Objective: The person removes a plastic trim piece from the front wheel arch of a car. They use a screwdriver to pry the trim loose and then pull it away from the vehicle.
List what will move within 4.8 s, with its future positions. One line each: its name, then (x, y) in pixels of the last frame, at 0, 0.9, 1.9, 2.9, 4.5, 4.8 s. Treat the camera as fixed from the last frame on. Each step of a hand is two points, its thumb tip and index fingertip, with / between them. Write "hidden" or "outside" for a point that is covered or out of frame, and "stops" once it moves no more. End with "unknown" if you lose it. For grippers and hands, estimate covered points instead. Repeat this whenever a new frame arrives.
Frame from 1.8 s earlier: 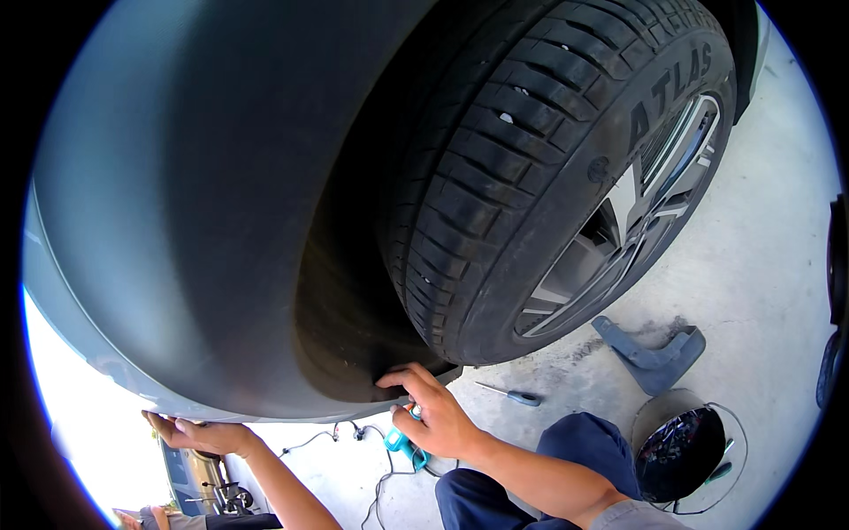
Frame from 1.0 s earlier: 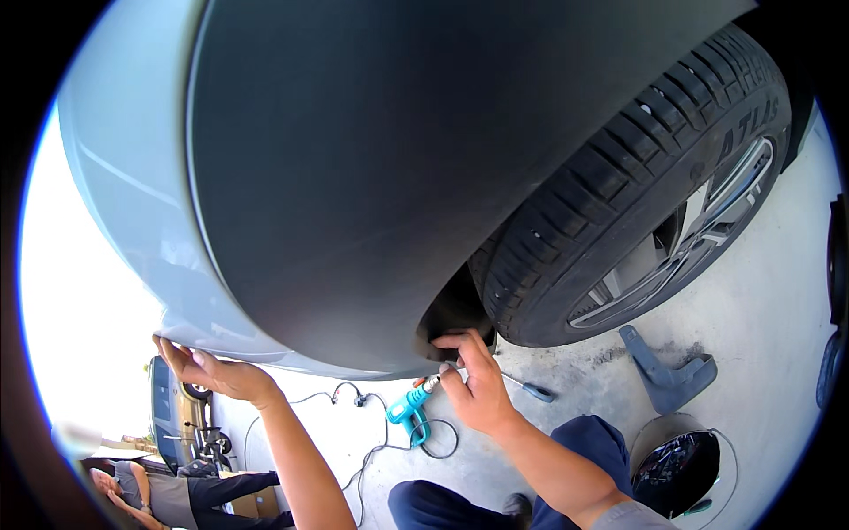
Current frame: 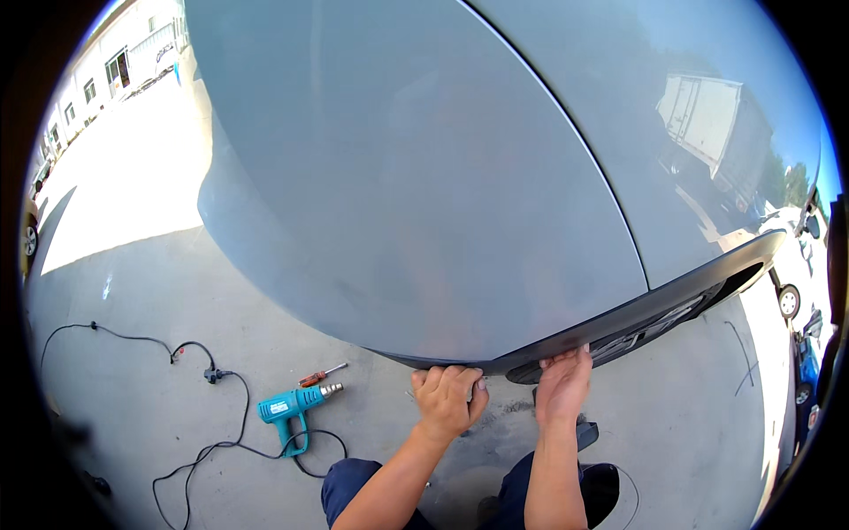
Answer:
long flathead screwdriver with green and black handle: hidden hidden hidden (690, 467) hidden (628, 237)
left hand: (475, 379)/(475, 373) (462, 409)/(472, 406) (492, 340)/(492, 328) (524, 353)/(530, 352) (677, 288)/(712, 260) (685, 292)/(716, 260)
right hand: (585, 341)/(570, 326) (548, 341)/(533, 338) (650, 495)/(645, 496) (713, 452)/(716, 445) (656, 213)/(646, 208) (639, 217)/(627, 213)

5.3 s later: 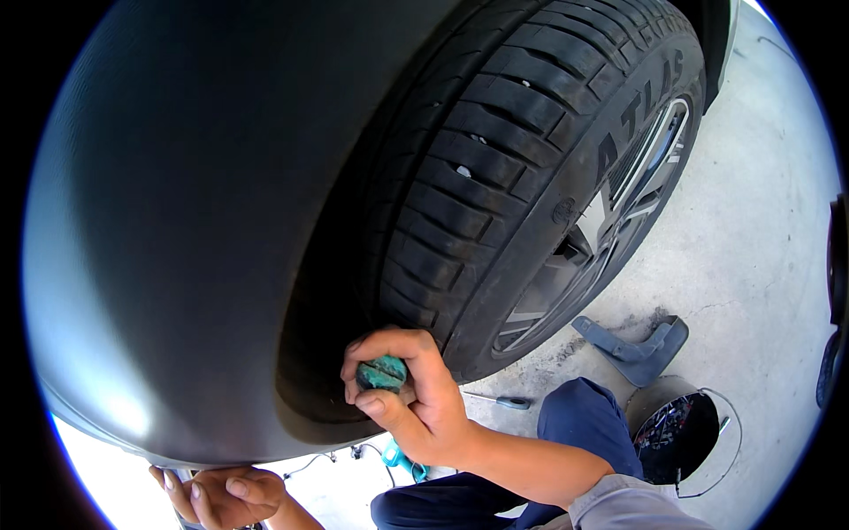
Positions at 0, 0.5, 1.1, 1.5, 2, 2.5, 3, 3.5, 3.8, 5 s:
long flathead screwdriver with green and black handle: (381, 375) (462, 420) (471, 424) (494, 388) (469, 394) (473, 404) (477, 414) (481, 416) (482, 370) (483, 426)
left hand: (220, 483)/(191, 484) (219, 481)/(192, 483) (208, 477)/(180, 481) (235, 500)/(213, 485) (352, 453)/(343, 426) (358, 441)/(338, 423) (356, 438)/(333, 414) (367, 436)/(341, 418) (365, 438)/(327, 424) (360, 435)/(346, 426)
right hand: (353, 400)/(356, 351) (509, 423)/(522, 395) (506, 435)/(531, 408) (499, 390)/(513, 355) (480, 466)/(483, 394) (479, 468)/(488, 399) (480, 464)/(492, 397) (481, 455)/(487, 401) (485, 394)/(481, 354) (491, 441)/(508, 415)

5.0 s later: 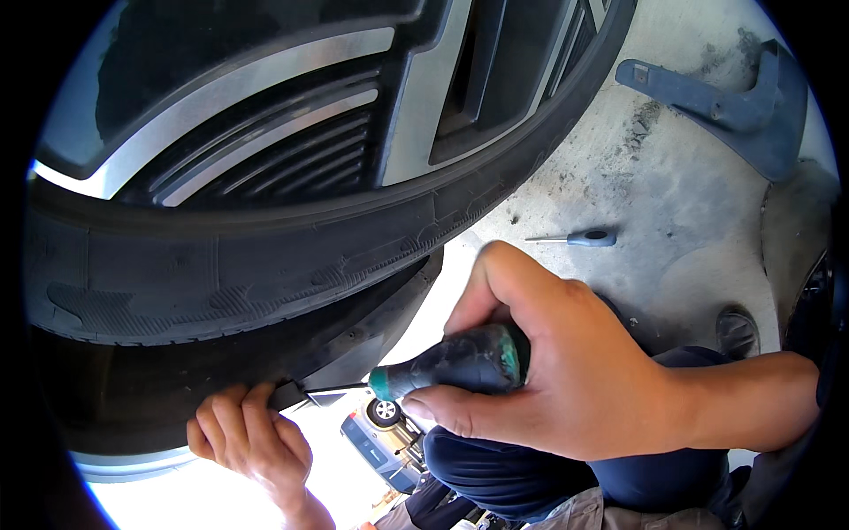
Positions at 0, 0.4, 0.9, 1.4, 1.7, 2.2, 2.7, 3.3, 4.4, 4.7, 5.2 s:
long flathead screwdriver with green and black handle: (391, 382) (380, 488) (404, 460) (388, 489) (391, 486) (410, 436) (417, 446) (406, 418) (374, 385) (384, 366) (403, 388)
right hand: (429, 409)/(472, 335) outside/(397, 475) (444, 501)/(417, 449) outside/(406, 480) outside/(412, 477) (471, 474)/(420, 412) (455, 484)/(413, 419) (474, 463)/(414, 407) (423, 390)/(411, 360) (431, 377)/(427, 345) (430, 401)/(440, 364)

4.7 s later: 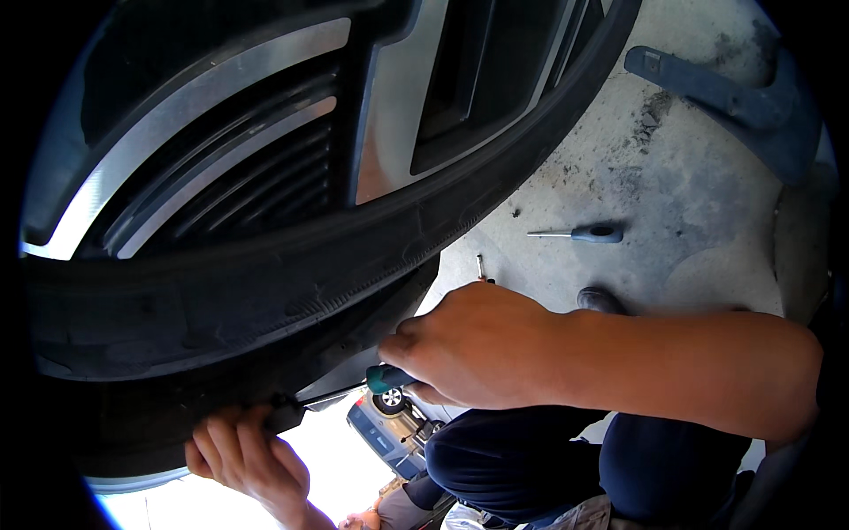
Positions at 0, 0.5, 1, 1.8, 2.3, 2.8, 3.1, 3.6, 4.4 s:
long flathead screwdriver with green and black handle: (375, 380) (397, 400) (415, 390) (417, 417) (418, 350) (452, 345) (473, 309) (496, 267) (669, 242)
left hand: (261, 426)/(255, 417) (260, 425)/(257, 415) (187, 479)/(156, 464) (197, 496)/(162, 480) (206, 489)/(177, 479) (359, 425)/(350, 399) (335, 413)/(337, 381) (339, 396)/(335, 372) (340, 400)/(333, 375)
right hand: (424, 390)/(419, 357) (424, 414)/(435, 374) (416, 395)/(432, 358) (423, 442)/(451, 408) (428, 366)/(433, 324) (451, 378)/(481, 344) (481, 342)/(509, 317) (505, 301)/(522, 269) (624, 268)/(655, 287)

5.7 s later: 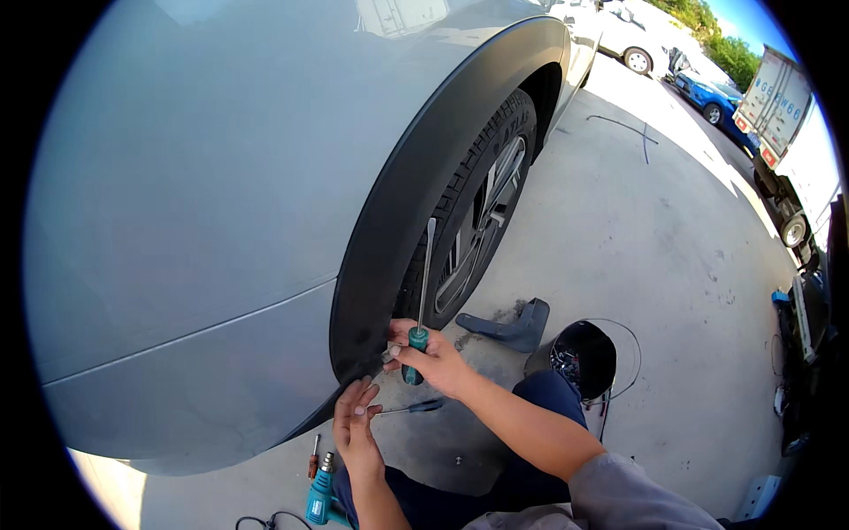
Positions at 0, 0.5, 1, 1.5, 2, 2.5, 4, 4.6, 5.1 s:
long flathead screwdriver with green and black handle: (422, 318) (430, 360) (424, 334) (412, 338) (426, 362) (429, 373) (438, 333) (448, 309) (471, 307)
left hand: (358, 405)/(356, 382) (336, 419)/(323, 417) (336, 418)/(331, 418) (370, 340)/(386, 341) (377, 355)/(379, 355) (390, 361)/(388, 361) (374, 388)/(362, 378) (380, 380)/(364, 370) (390, 374)/(372, 366)
right hand: (392, 349)/(383, 327) (440, 365)/(438, 357) (440, 336)/(432, 331) (439, 340)/(437, 330) (456, 359)/(440, 349) (456, 376)/(447, 367) (460, 338)/(450, 321) (466, 315)/(456, 296) (489, 313)/(480, 298)

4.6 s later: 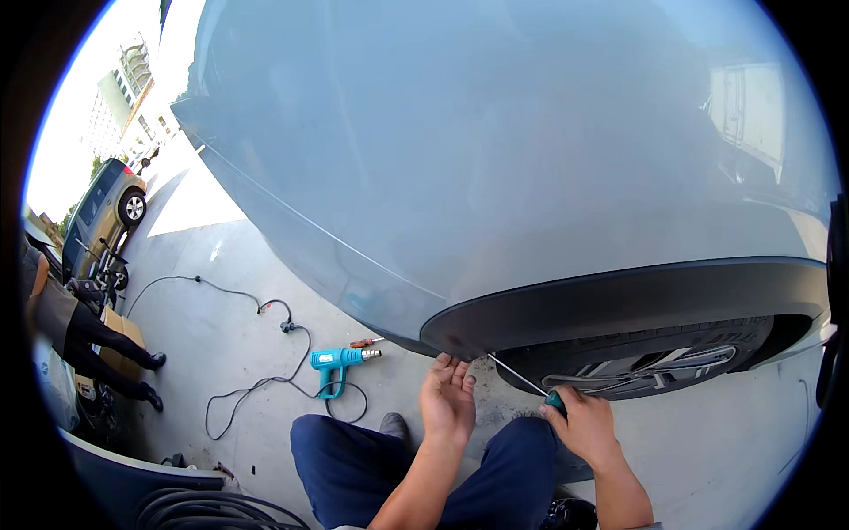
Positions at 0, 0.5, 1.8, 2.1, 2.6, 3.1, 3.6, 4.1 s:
long flathead screwdriver with green and black handle: (541, 391) (558, 408) (523, 396) (506, 371) (489, 379) (418, 361) (427, 402) (431, 390)
left hand: (447, 367)/(451, 351) (456, 373)/(458, 355) (470, 395)/(487, 365) (426, 384)/(438, 376) (476, 343)/(479, 334) (484, 355)/(483, 347) stops
right hand: (543, 409)/(556, 391) (559, 427)/(570, 412) (508, 371)/(540, 355) (498, 356)/(515, 344) (462, 363)/(473, 356) (404, 378)/(417, 373) (412, 425)/(433, 410) (415, 419)/(435, 401)

